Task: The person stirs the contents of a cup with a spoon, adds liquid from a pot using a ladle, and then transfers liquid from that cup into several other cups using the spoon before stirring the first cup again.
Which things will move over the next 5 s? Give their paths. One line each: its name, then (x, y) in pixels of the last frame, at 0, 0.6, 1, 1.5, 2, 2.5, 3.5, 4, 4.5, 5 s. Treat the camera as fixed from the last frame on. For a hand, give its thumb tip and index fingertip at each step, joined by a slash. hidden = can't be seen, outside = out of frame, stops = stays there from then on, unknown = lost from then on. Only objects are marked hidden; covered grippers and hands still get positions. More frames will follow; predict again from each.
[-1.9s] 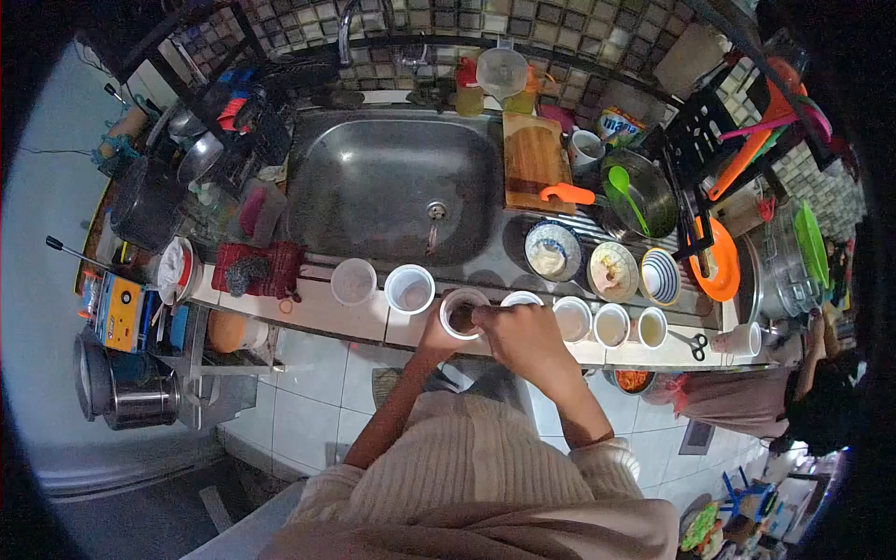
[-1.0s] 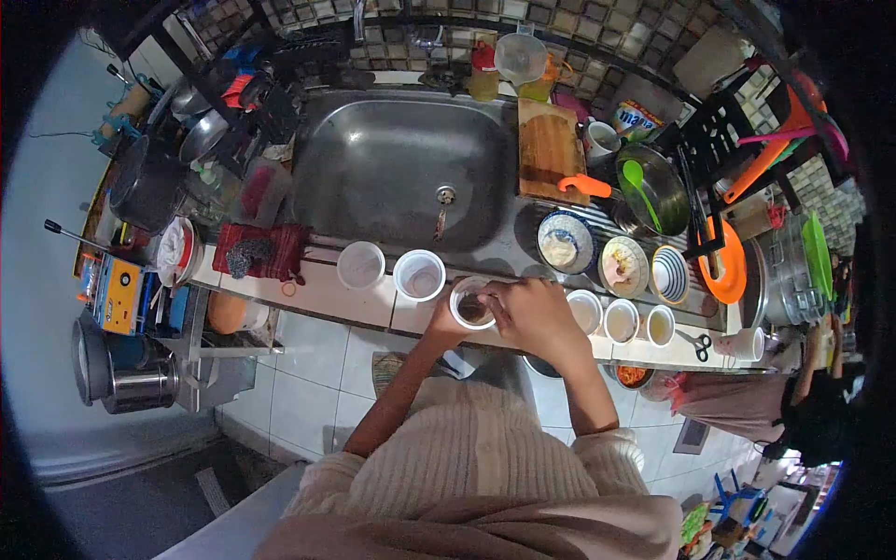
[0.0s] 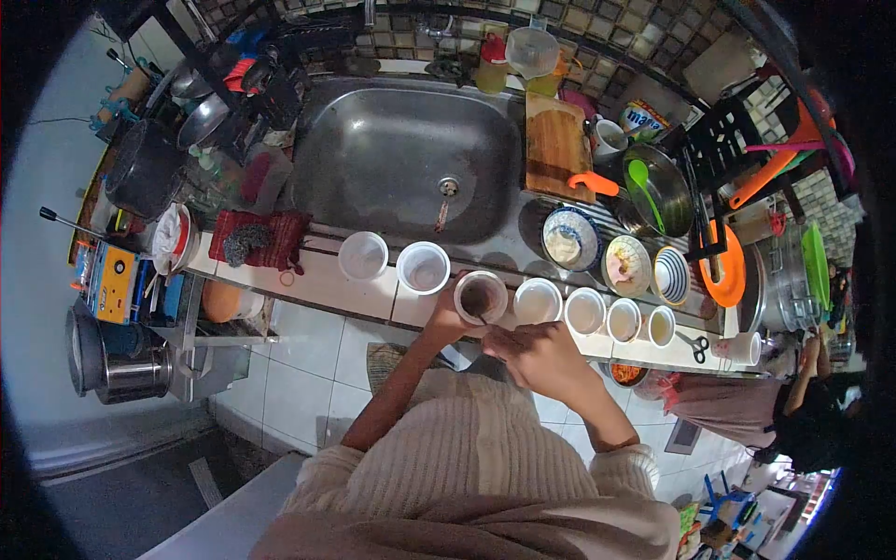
white plastic cup: (480, 298) (480, 298) (480, 296) (480, 295) (478, 298) (478, 296) (514, 275) (604, 267) (642, 253) (655, 222)
metal spoon: (487, 325) (500, 303) (493, 307) (495, 306) (497, 305) (496, 299) (558, 260) (642, 260) (669, 235) (672, 197)
green plastic ladle: (645, 190) (645, 190) (645, 190) (645, 190) (645, 190) (645, 190) (645, 190) (654, 190) (671, 197) (689, 209)
left hand: (496, 320)/(485, 281) (497, 315)/(488, 280) (497, 315)/(485, 282) (491, 324)/(482, 280) (499, 328)/(477, 271) (502, 322)/(483, 270) (542, 298)/(500, 241) (632, 295)/(584, 230) (670, 285)/(626, 225) (669, 240)/(653, 203)
right hand: (504, 350)/(490, 340) (504, 307)/(503, 298) (501, 324)/(499, 314) (476, 333)/(474, 322) (511, 319)/(505, 308) (505, 310)/(504, 297) (658, 226)/(664, 217) (664, 218)/(675, 213) (686, 197)/(686, 200) (713, 212)/(706, 214)

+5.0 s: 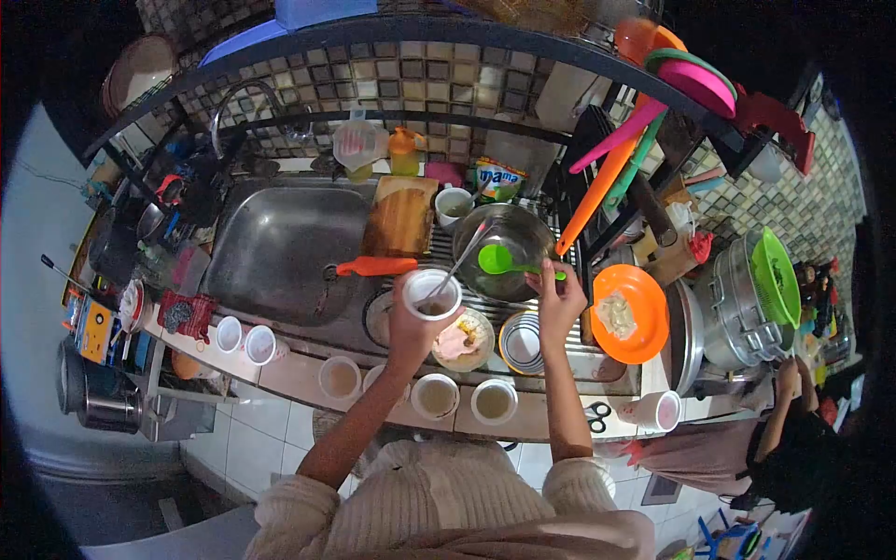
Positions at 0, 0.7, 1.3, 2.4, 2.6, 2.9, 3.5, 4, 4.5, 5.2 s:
white plastic cup: (433, 294) (466, 274) (463, 262) (473, 270) (479, 266) (475, 252) (468, 242) (480, 247) (492, 244) (474, 231)
metal spoon: (458, 262) (490, 233) (478, 229) hidden hidden (495, 227) (485, 221) (500, 226) (505, 229) (489, 205)
green plastic ladle: (518, 266) (518, 271) (541, 261) (515, 261) (502, 250) (541, 257) (523, 282) (544, 274) (547, 247) (526, 284)
left hand: (461, 310)/(424, 274) (495, 286)/(459, 256) (490, 275)/(455, 245) (496, 287)/(469, 256) (500, 287)/(476, 256) (497, 270)/(469, 234) (492, 261)/(462, 223) (497, 267)/(470, 234) (510, 262)/(483, 230) (493, 246)/(467, 217)
right hand: (547, 263)/(543, 266) (549, 276)/(546, 275) (559, 285)/(559, 282) (539, 269)/(541, 274) (511, 295)/(517, 289) (553, 291)/(559, 287) (562, 274)/(555, 280) (577, 270)/(573, 273) (556, 295)/(559, 289) (563, 279)/(555, 284)

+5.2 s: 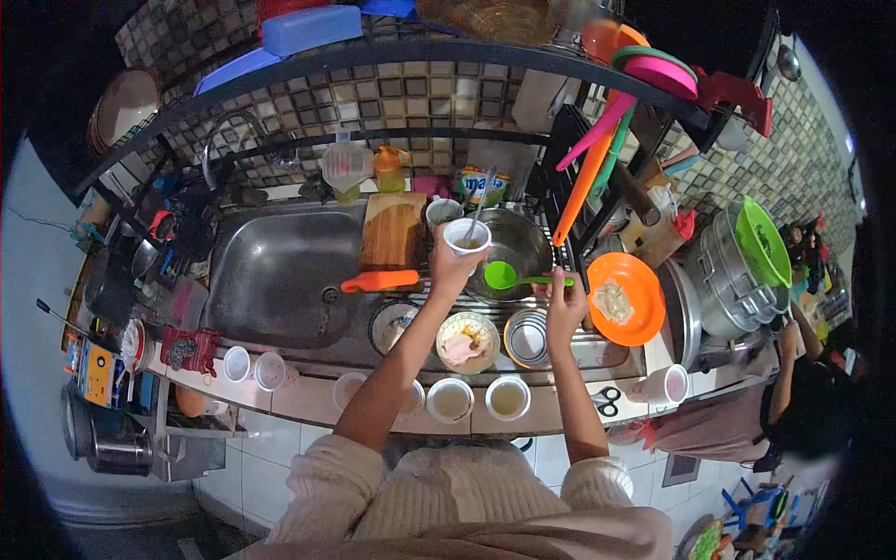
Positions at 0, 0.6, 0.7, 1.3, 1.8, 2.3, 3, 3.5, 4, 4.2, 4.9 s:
white plastic cup: (468, 237) (477, 241) (482, 243) (471, 236) (468, 241) (477, 244) (418, 278) (306, 392) (301, 408) (306, 398) (313, 390)
metal spoon: (479, 210) (496, 206) (495, 205) (485, 202) (484, 207) (485, 233) (446, 233) (300, 356) (279, 398) (286, 403) (291, 399)
green plastic ladle: (524, 280) (521, 245) (515, 236) (525, 277) (537, 273) (525, 236) (507, 262) (487, 257) stops
left hand: (488, 249)/(460, 224) (498, 256)/(470, 230) (500, 257)/(473, 231) (494, 250)/(465, 226) (488, 254)/(460, 227) (493, 259)/(466, 232) (447, 300)/(409, 256) (330, 412)/(294, 366) (316, 417)/(288, 386) (323, 408)/(300, 374) (331, 402)/(306, 369)
right hand: (558, 271)/(551, 277) (541, 253)/(541, 251) (531, 256)/(532, 251) (527, 294)/(534, 290) (572, 271)/(567, 274) (537, 270)/(544, 263) (538, 311)/(561, 287) (308, 351)/(307, 342) (283, 387)/(288, 383) (284, 402)/(289, 398) (288, 395)/(286, 386)

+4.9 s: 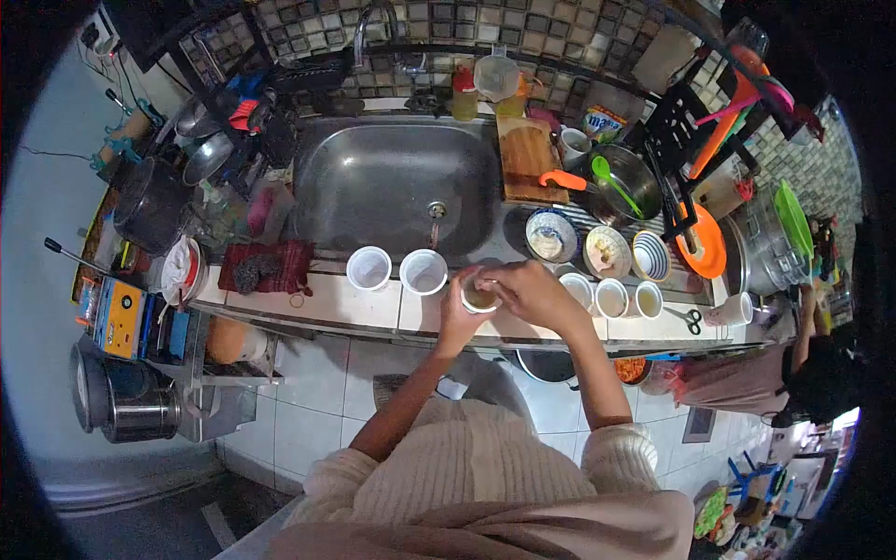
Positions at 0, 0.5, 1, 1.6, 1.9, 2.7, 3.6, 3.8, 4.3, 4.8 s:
metal spoon: (492, 292) (495, 288) (493, 283) (496, 286) (500, 287) (498, 278) (503, 294) (516, 299) (515, 320) (498, 284)
left hand: (500, 304)/(472, 269) (500, 305)/(475, 269) (497, 305)/(474, 269) (497, 304)/(474, 268) (498, 305)/(474, 267) (496, 303)/(473, 267) (496, 304)/(473, 265) (501, 307)/(463, 263) (470, 325)/(469, 321) (472, 303)/(480, 314)
right hand: (491, 287)/(485, 278) (503, 292)/(496, 283) (505, 281)/(497, 271) (506, 284)/(496, 276) (502, 291)/(494, 286) (505, 274)/(501, 270) (504, 299)/(500, 294) (540, 328)/(531, 315) (536, 351)/(532, 347) (499, 286)/(500, 275)

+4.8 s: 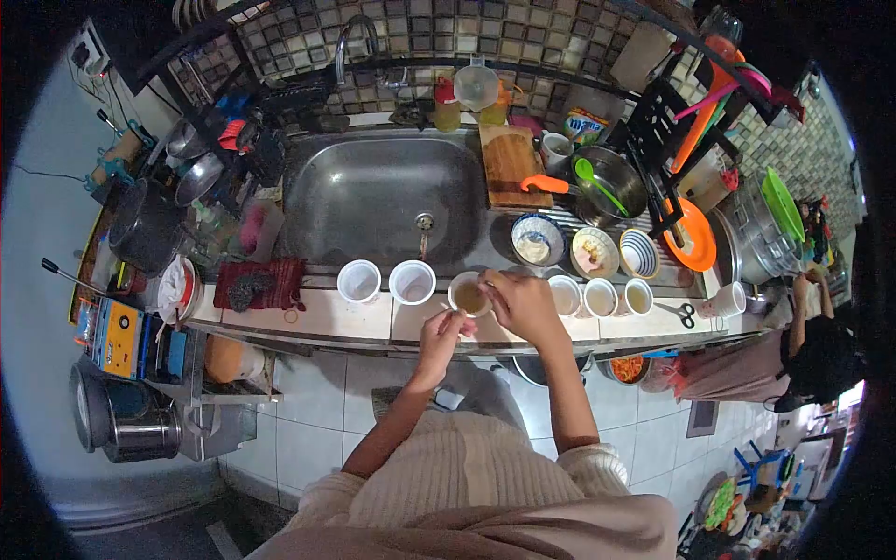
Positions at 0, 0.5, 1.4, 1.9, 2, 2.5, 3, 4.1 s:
metal spoon: (484, 290) (480, 281) (481, 284) (491, 294) (503, 312) (519, 318) (539, 300) (632, 238)
white plastic cup: (412, 283) (412, 283) (412, 283) (412, 283) (412, 283) (412, 283) (412, 287) (508, 241)
left hand: (461, 310)/(470, 320) (461, 311)/(471, 322) (463, 312)/(472, 320) (460, 316)/(468, 328) (450, 328)/(454, 334) (414, 318)/(398, 294) (407, 314)/(407, 303) (497, 273)/(508, 257)
right hand: (486, 292)/(486, 281) (479, 269)/(479, 264) (482, 271)/(482, 267) (508, 299)/(504, 295) (524, 330)/(518, 322) (546, 345)/(541, 340) (594, 312)/(588, 306) (641, 233)/(644, 230)

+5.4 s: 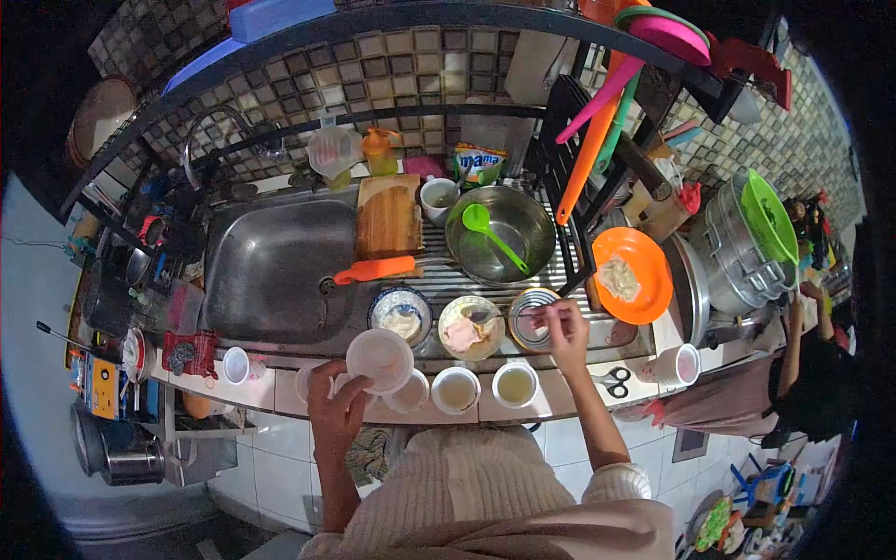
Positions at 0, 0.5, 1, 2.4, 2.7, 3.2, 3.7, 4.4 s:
metal spoon: (515, 315) (532, 336) (496, 377) (408, 237) (398, 224) (429, 194) (507, 195) (493, 191)
green plastic ladle: (494, 237) (494, 237) (494, 237) (501, 224) (499, 217) (521, 221) (547, 219) (540, 222)
white plastic cup: (379, 361) (455, 335) (462, 352) (401, 287) (423, 262) (449, 222) (486, 228) (483, 215)
left hand: (365, 393)/(366, 381) (429, 362)/(434, 348) (435, 381)/(440, 367) (384, 314)/(383, 302) (406, 289)/(404, 278) (438, 237)/(436, 231) (481, 232)/(484, 227) (475, 227)/(476, 219)
right hand: (548, 310)/(545, 310) (613, 367)/(600, 362) (529, 411)/(536, 408) (520, 248)/(521, 240) (510, 212)/(516, 209) (541, 219)/(542, 217) (565, 228)/(569, 222) (553, 246)/(556, 238)

